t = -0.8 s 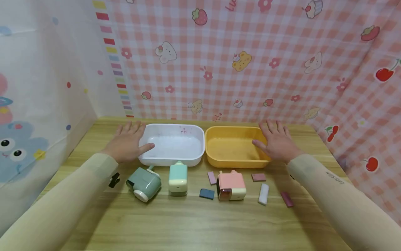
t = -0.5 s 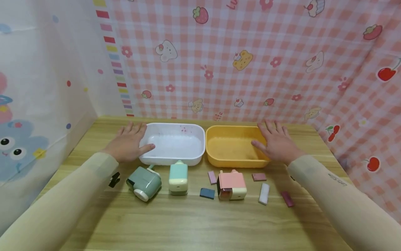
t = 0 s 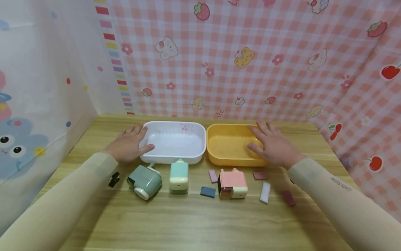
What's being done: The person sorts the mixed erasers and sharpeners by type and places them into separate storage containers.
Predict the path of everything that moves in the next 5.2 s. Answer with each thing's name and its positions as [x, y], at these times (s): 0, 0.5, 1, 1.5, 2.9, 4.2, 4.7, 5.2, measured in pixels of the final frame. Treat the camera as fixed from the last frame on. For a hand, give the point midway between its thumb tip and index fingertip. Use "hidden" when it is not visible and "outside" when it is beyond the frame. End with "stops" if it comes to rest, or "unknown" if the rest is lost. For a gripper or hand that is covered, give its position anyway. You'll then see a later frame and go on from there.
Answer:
pink and cream pencil sharpener: [232, 183] [232, 183] [232, 183] [232, 183] [230, 184] [223, 176] [220, 179] [216, 169]
right hand: [246, 136] [234, 159] [226, 180] [225, 186] [226, 189] [224, 183] [220, 187] [217, 176]

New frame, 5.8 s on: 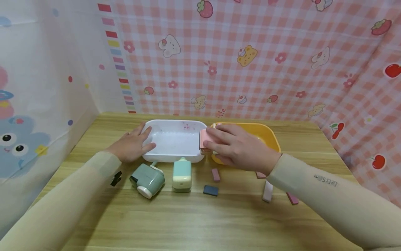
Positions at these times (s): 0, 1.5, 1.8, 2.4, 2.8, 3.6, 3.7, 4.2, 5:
pink and cream pencil sharpener: [209, 140] [177, 132] [174, 133] [170, 136] [170, 138] [171, 141] [170, 141] [165, 143] [159, 142]
right hand: [209, 150] [176, 139] [174, 138] [168, 143] [167, 146] [171, 143] [170, 143] [168, 144] [171, 142]

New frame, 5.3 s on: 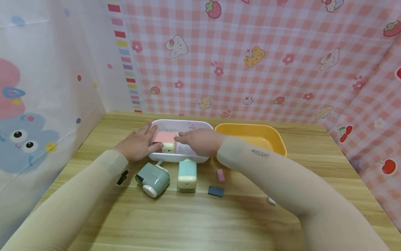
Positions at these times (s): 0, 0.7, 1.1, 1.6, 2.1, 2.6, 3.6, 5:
mint and cream pencil sharpener: [187, 176] [187, 176] [187, 176] [187, 176] [185, 176] [185, 175] [183, 166] [190, 133]
right hand: [181, 141] [186, 164] [185, 174] [183, 178] [182, 178] [182, 178] [182, 174] [188, 138]

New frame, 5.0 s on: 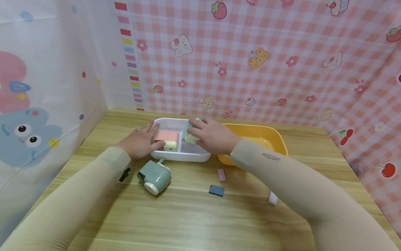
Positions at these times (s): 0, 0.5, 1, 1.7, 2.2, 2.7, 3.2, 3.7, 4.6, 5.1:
mint and cream pencil sharpener: [192, 132] [189, 138] [189, 141] [187, 140] stops
right hand: [190, 137] [187, 141] [189, 143] [187, 142] [182, 143] [188, 134] [187, 134] [180, 142] [154, 177] [152, 181]

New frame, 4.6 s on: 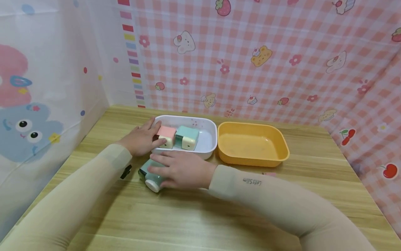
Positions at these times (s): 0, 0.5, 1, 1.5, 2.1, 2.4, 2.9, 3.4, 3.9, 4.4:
gray-green pencil sharpener: [153, 175] [153, 175] [153, 174] [152, 174] [155, 173] [161, 173] [166, 174] [171, 174] [174, 175] [181, 167]
right hand: [156, 175] [153, 179] [152, 179] [153, 180] [154, 180] [160, 179] [166, 180] [172, 182] [175, 184] [182, 176]

